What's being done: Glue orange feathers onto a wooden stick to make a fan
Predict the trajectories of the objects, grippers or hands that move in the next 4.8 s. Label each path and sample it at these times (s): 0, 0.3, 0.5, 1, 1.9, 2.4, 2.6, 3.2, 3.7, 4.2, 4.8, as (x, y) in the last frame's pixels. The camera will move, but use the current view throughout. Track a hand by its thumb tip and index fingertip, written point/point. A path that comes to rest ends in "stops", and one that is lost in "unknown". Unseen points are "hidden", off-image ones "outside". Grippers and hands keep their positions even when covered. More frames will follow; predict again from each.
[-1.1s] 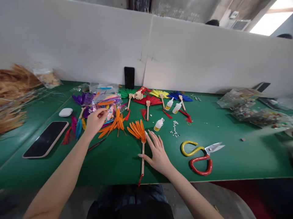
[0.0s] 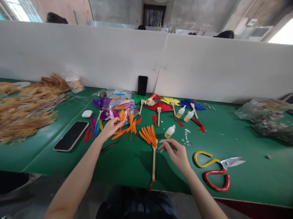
orange feather fan on wooden stick: (155, 147) (155, 147) (155, 147) (155, 147) (147, 158) stops
single orange feather: (122, 117) (143, 124) (159, 129) (172, 135) (160, 142) (156, 141) (156, 141) (155, 141) (155, 141) stops
left hand: (124, 122)/(120, 126) (145, 129)/(139, 133) (162, 133)/(155, 136) (157, 147)/(158, 145) (140, 193)/(151, 175) (141, 175)/(150, 162) (144, 174)/(151, 153) (145, 178)/(153, 156) stops
right hand: (163, 142)/(161, 143) (163, 151)/(161, 152) (165, 148)/(164, 150) (163, 139)/(163, 143) (155, 143)/(157, 145) (153, 142)/(155, 143) (152, 142)/(155, 140) (152, 141)/(156, 137) (152, 141)/(155, 136) (153, 138)/(152, 131) (153, 137)/(153, 130)

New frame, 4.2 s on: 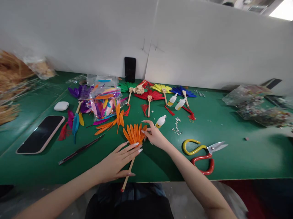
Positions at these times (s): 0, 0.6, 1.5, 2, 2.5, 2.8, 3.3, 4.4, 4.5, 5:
single orange feather: (143, 133) (143, 132) (143, 134) (132, 126) (118, 123) (115, 128) (112, 133) hidden hidden (109, 136)
small glue bottle with yellow label: (161, 122) (161, 122) (161, 122) (161, 122) (160, 122) (169, 124) (160, 126) (146, 134) (145, 135) (141, 137)
left hand: (133, 174)/(143, 151) (134, 175)/(142, 152) (129, 155)/(134, 140) (136, 134)/(137, 134) (123, 128)/(125, 127) (133, 145)/(128, 150) (113, 137)/(113, 127) (143, 150)/(140, 142) (142, 143)/(138, 135) (146, 146)/(151, 133)
right hand: (143, 131)/(142, 123) (142, 129)/(142, 121) (144, 129)/(144, 121) (168, 127)/(172, 118) (154, 125)/(157, 119) (164, 126)/(172, 117) (159, 129)/(166, 116) (137, 138)/(137, 133) (136, 139)/(138, 135) (136, 141)/(140, 145)

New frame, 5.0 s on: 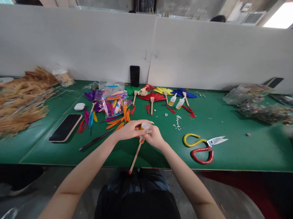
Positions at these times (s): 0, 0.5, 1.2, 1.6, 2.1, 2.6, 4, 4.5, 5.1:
right hand: (141, 131)/(144, 135) (141, 133)/(146, 136) (141, 133)/(147, 136) (142, 133)/(147, 136) (141, 133)/(147, 136) (141, 133)/(147, 136) (146, 130)/(148, 132) (147, 130)/(149, 133) (141, 135)/(145, 138)

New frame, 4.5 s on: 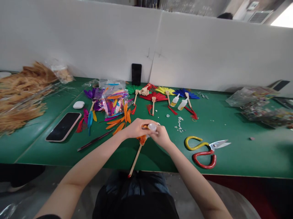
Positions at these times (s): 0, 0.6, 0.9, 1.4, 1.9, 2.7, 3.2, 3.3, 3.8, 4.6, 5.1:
small glue bottle with yellow label: (152, 128) (144, 132) (146, 130) (151, 130) (147, 134) (148, 132) (151, 130) (150, 131) (149, 133) (148, 133) (148, 135)
left hand: (155, 133)/(159, 125) (146, 138)/(151, 128) (150, 136)/(154, 126) (136, 154)/(140, 152) (139, 167)/(145, 160) stops
right hand: (148, 132)/(150, 134) (142, 137)/(146, 140) (143, 134)/(146, 137) (143, 129)/(148, 135) (137, 138)/(143, 139) (138, 135)/(143, 136) (141, 133)/(146, 134) (141, 133)/(146, 134) (138, 137)/(143, 136) (138, 137)/(144, 138) (137, 139)/(142, 139)

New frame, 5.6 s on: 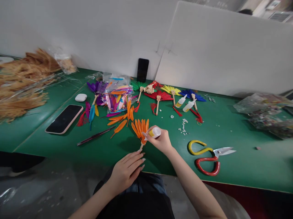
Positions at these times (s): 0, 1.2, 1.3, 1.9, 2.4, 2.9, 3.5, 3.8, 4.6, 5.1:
left hand: (139, 166)/(146, 161) (139, 166)/(146, 161) (140, 166)/(146, 161) (139, 166)/(146, 161) (140, 167)/(146, 161) (150, 135)/(152, 123) (154, 134)/(156, 124) (137, 133)/(140, 131) (140, 160)/(147, 157) (140, 160)/(147, 157)

